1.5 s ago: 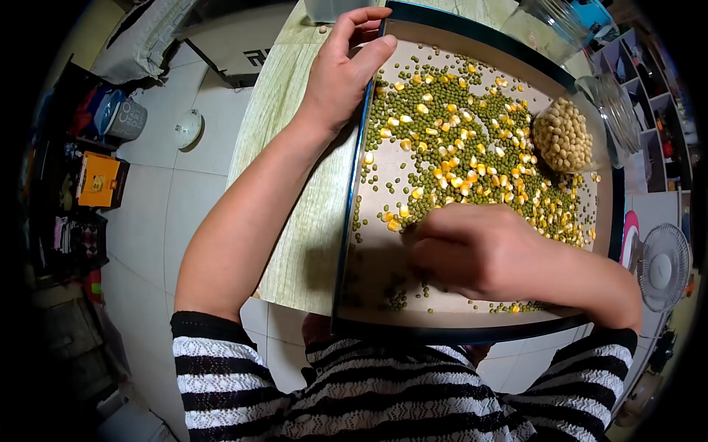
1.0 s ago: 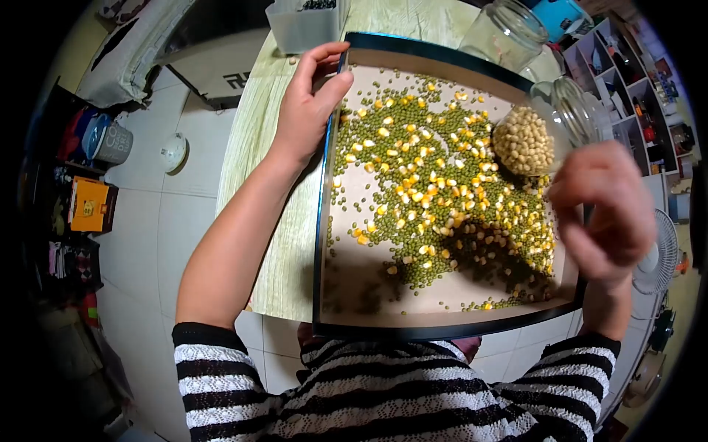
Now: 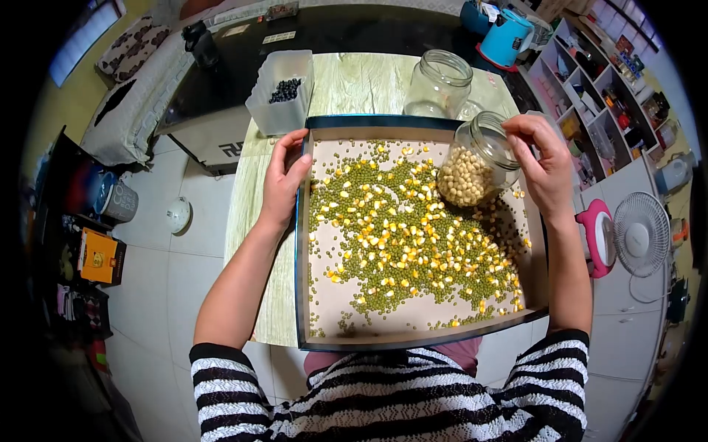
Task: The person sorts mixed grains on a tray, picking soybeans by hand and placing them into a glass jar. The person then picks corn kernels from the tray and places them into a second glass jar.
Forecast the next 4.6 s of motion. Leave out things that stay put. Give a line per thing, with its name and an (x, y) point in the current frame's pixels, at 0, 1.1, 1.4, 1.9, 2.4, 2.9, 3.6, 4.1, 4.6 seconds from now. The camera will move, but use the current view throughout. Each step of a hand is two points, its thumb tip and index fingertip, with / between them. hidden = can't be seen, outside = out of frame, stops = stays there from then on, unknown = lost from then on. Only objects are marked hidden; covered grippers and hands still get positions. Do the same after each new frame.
glass jar with soybeans: (478, 161) (512, 147) (538, 147) (551, 144) (555, 146) (546, 149) (512, 161) (482, 170) (444, 114)
left hand: (310, 156)/(305, 132) (324, 170)/(325, 135) (401, 197)/(405, 149) (465, 293)/(493, 243) (505, 291)/(528, 261) (469, 219)/(486, 171) (530, 204)/(506, 100) (496, 205)/(479, 127) (466, 132)/(433, 59)
right hand: (514, 136)/(509, 127) (527, 151)/(545, 107) (550, 150)/(572, 110) (567, 147)/(584, 111) (571, 152)/(587, 112) (562, 157)/(578, 112) (525, 182)/(544, 119) (503, 196)/(510, 121) (523, 154)/(530, 106)

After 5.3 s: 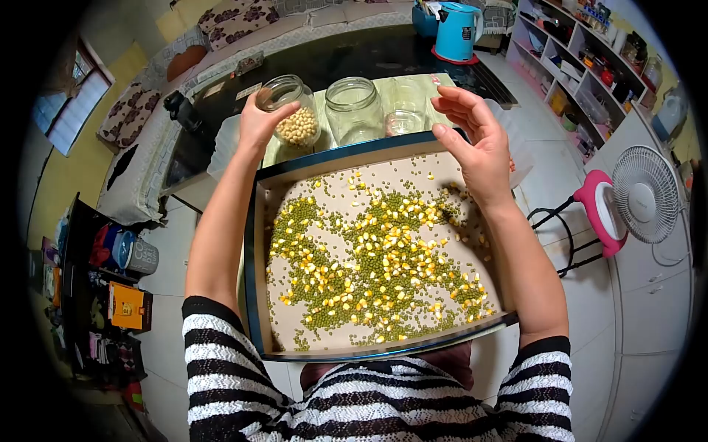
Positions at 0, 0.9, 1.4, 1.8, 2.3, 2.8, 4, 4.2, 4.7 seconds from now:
nearly empty clear glass jar: (354, 109) (354, 109) (355, 109) (344, 91) (269, 182) (234, 186) (207, 179) (202, 181) (209, 184)
left hand: (295, 106)/(267, 91) (359, 120)/(319, 57) (377, 107)/(331, 71) (354, 91)/(309, 47) (273, 193)/(229, 141) (245, 195)/(198, 153) (220, 184)/(174, 146) (217, 183)/(171, 146) (226, 185)/(180, 145)
right hand: (434, 127)/(440, 90) (436, 126)/(439, 94) (438, 128)/(440, 96) (438, 128)/(440, 96) (381, 186)/(379, 164) (319, 343)/(289, 319) (302, 216)/(305, 192) (275, 266)/(273, 240) (305, 336)/(277, 310)

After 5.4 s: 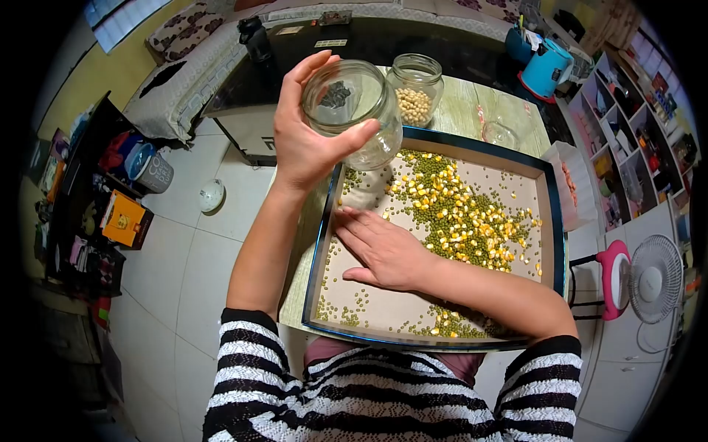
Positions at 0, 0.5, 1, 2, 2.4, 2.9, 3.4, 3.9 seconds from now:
nearly empty clear glass jar: (354, 113) (339, 107) (286, 92) (305, 98) (338, 108) (386, 145) stops
left hand: (375, 124)/(327, 56) (355, 114)/(303, 47) (290, 86)/(236, 39) (313, 97)/(261, 38) (352, 115)/(307, 47) (399, 151)/(377, 88) (401, 154)/(380, 96) (402, 156)/(381, 96)
right hand: (347, 273)/(345, 222) (348, 236)/(355, 188) (347, 232)/(360, 183) (409, 190)/(428, 156) (400, 207)/(420, 167) (474, 196)/(488, 169) (473, 210)/(477, 174) (487, 177)/(486, 172)

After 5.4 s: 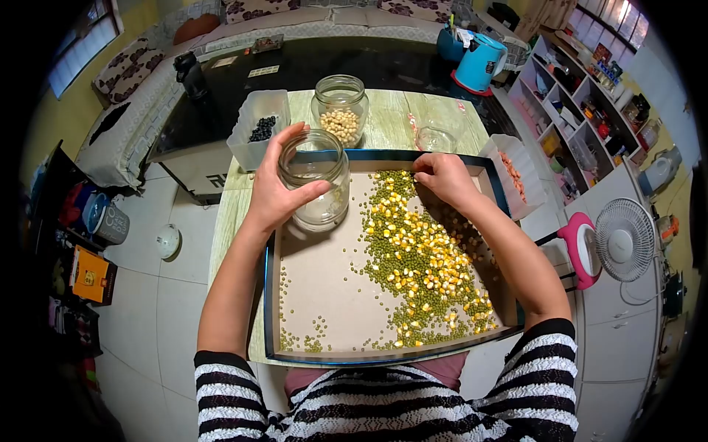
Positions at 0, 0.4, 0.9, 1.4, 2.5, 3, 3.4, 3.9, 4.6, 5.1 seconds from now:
right hand: (418, 177)/(416, 169) (418, 186)/(417, 182) (421, 175)/(419, 170) (346, 125)/(342, 115) (400, 179)/(396, 177) (331, 131)/(326, 126) (335, 133)/(324, 119) (384, 182)/(374, 176) (385, 185)/(383, 185) (337, 126)/(334, 119)

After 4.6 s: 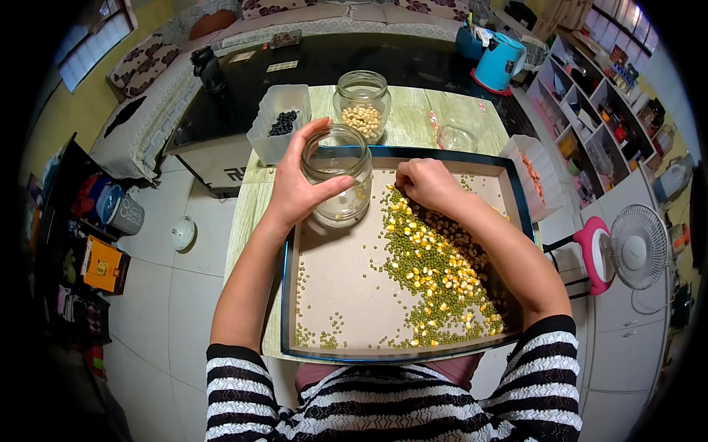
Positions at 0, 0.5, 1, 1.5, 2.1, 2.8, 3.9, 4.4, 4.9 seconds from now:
right hand: (406, 182)/(404, 182) (362, 122)/(358, 114) (391, 185)/(388, 181) (393, 143)/(387, 137) (403, 192)/(399, 184) (378, 130)/(369, 122) (413, 202)/(410, 200) (358, 129)/(354, 123) (394, 207)/(393, 202)

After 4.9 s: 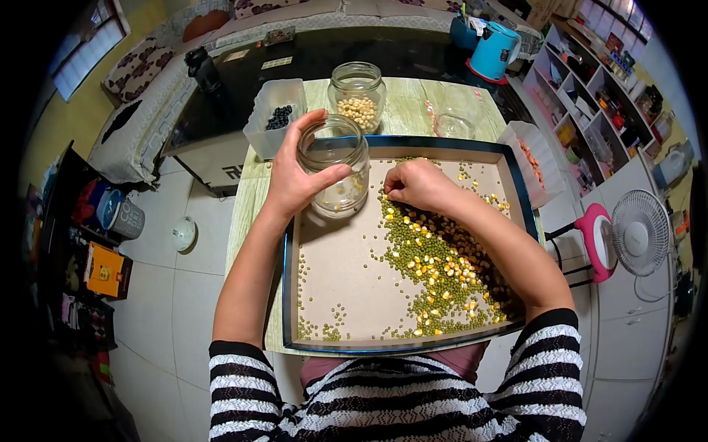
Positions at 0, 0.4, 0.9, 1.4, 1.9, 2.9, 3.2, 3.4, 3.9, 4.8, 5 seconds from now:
right hand: (392, 196)/(391, 191) (388, 199)/(390, 192) (366, 113)/(367, 107) (401, 190)/(402, 187) (397, 201)/(399, 197) (393, 211)/(393, 206) (392, 214)/(393, 210) (396, 219)/(398, 214) (368, 136)/(371, 133) (388, 223)/(390, 218) (387, 226)/(389, 221)

